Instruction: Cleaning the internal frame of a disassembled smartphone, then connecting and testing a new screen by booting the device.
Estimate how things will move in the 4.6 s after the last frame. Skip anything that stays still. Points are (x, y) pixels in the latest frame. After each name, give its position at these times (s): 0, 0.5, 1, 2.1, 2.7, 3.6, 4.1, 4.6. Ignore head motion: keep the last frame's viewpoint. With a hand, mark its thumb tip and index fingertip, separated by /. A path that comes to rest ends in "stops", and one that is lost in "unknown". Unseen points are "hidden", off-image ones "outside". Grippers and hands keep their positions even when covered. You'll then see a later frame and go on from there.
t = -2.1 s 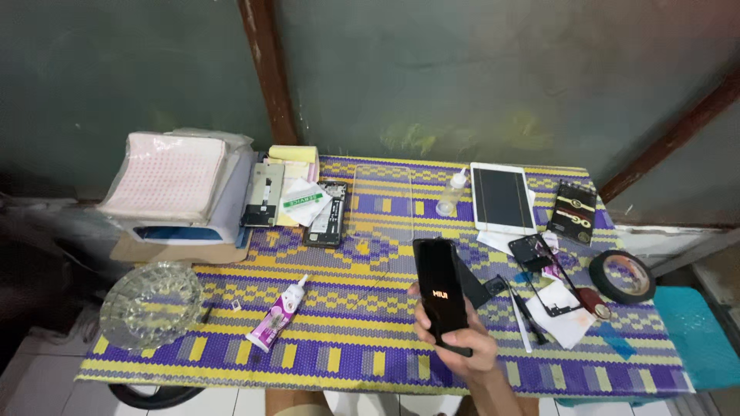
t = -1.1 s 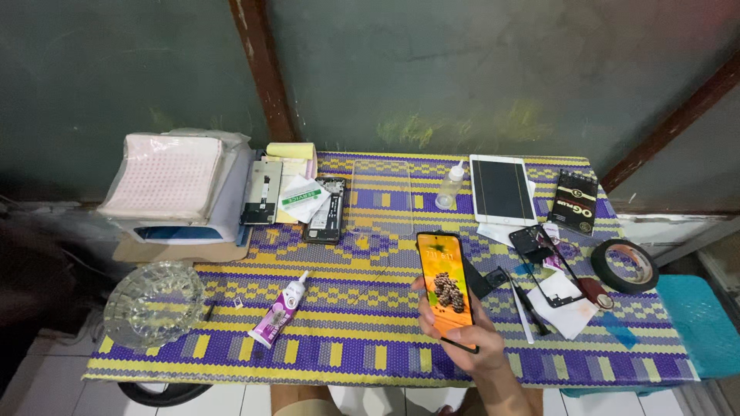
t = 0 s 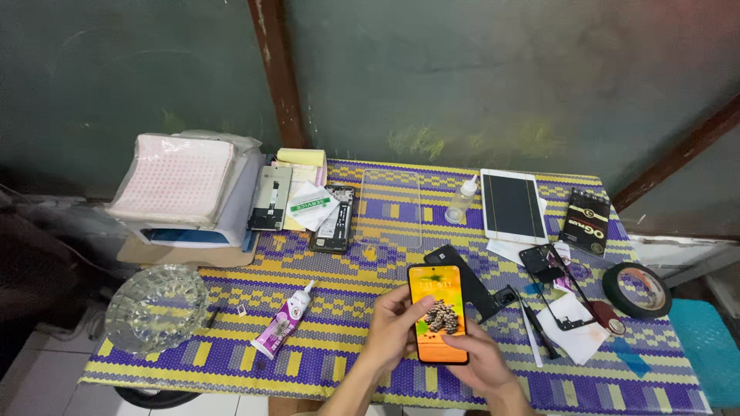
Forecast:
black smartphone with working screen: (438, 313) (429, 281) (425, 258) (408, 249) (416, 254) (410, 252) (408, 248) (403, 242)
left hand: (432, 304)/(437, 298) (424, 275)/(429, 266) (403, 253)/(434, 254) (386, 237)/(429, 242) (394, 242)/(437, 252) (389, 240)/(430, 241) (386, 238)/(430, 246) (381, 235)/(422, 239)
right hand: (444, 341)/(430, 315) (429, 310)/(424, 299) (429, 295)/(421, 282) (447, 242)/(449, 231) (443, 233)/(444, 227) (445, 235)/(446, 229) (439, 253)/(437, 231) (402, 298)/(427, 222)

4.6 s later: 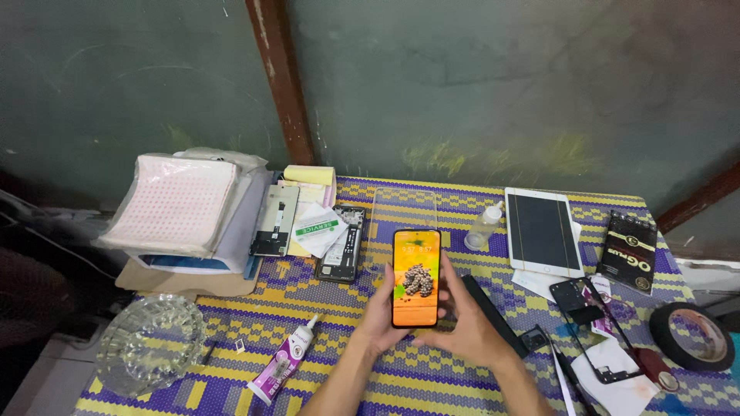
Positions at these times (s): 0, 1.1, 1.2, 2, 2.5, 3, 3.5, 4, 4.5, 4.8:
right hand: (415, 345)/(444, 256) (497, 293)/(488, 325) (496, 290)/(488, 322) (464, 294)/(452, 269) (445, 305)/(443, 279) (449, 302)/(452, 267) (447, 320)/(452, 285) (445, 325)/(451, 290) (444, 325)/(447, 291) (441, 298)/(449, 266)

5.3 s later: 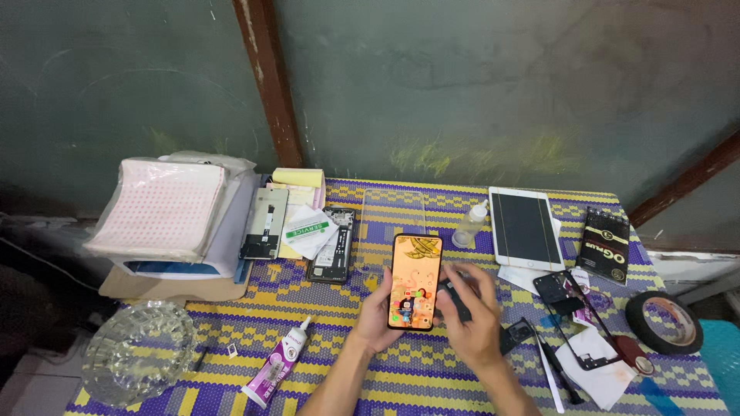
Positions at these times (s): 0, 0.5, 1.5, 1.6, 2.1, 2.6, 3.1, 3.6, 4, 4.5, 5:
right hand: (443, 301)/(447, 273) (438, 313)/(443, 276) (421, 320)/(418, 299) (424, 311)/(425, 284) (438, 308)/(446, 277) (435, 311)/(442, 278) (434, 311)/(442, 278) (434, 310)/(442, 278) (435, 310)/(442, 278) (435, 310)/(442, 278) (432, 313)/(436, 287)

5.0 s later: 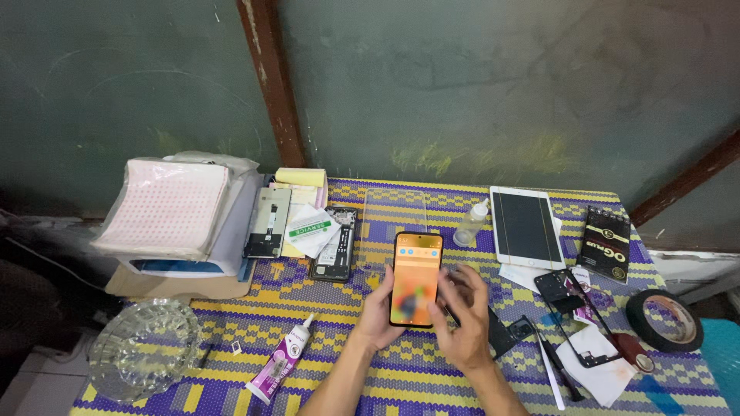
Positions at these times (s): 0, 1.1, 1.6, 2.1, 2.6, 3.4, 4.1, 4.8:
black smartphone with working screen: (416, 280) (414, 278) (401, 268) (400, 270) (402, 270) (409, 275) stops
left hand: (392, 272)/(432, 269) (390, 272)/(429, 270) (377, 265)/(419, 256) (376, 264)/(416, 251) (375, 270)/(422, 264) (383, 272)/(435, 272) stops
right hand: (434, 310)/(438, 284) (442, 308)/(444, 277) (436, 325)/(431, 308) (446, 319)/(439, 312) (433, 313)/(418, 303) (436, 322)/(425, 319) (436, 323)/(425, 318) (433, 329)/(424, 324)

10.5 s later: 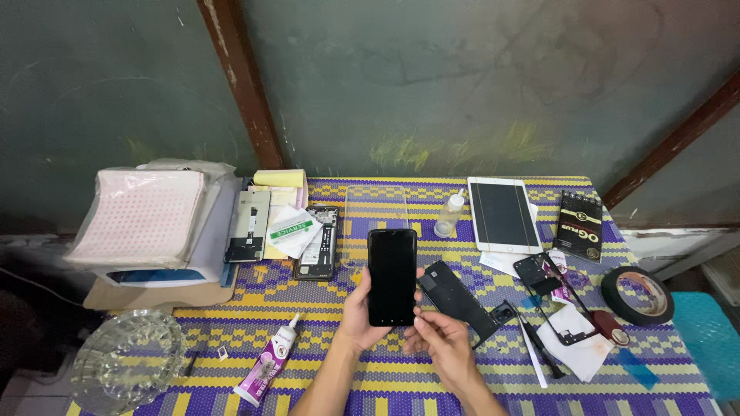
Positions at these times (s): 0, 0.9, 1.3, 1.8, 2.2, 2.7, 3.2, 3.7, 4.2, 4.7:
right hand: (418, 329)/(411, 317) (417, 329)/(410, 318) (417, 327)/(410, 320) (419, 326)/(412, 321) (526, 335)/(522, 317) (504, 381)/(498, 351) (487, 378)/(481, 355) (639, 356)/(631, 350) (656, 369)/(647, 370) (584, 349)/(590, 359)

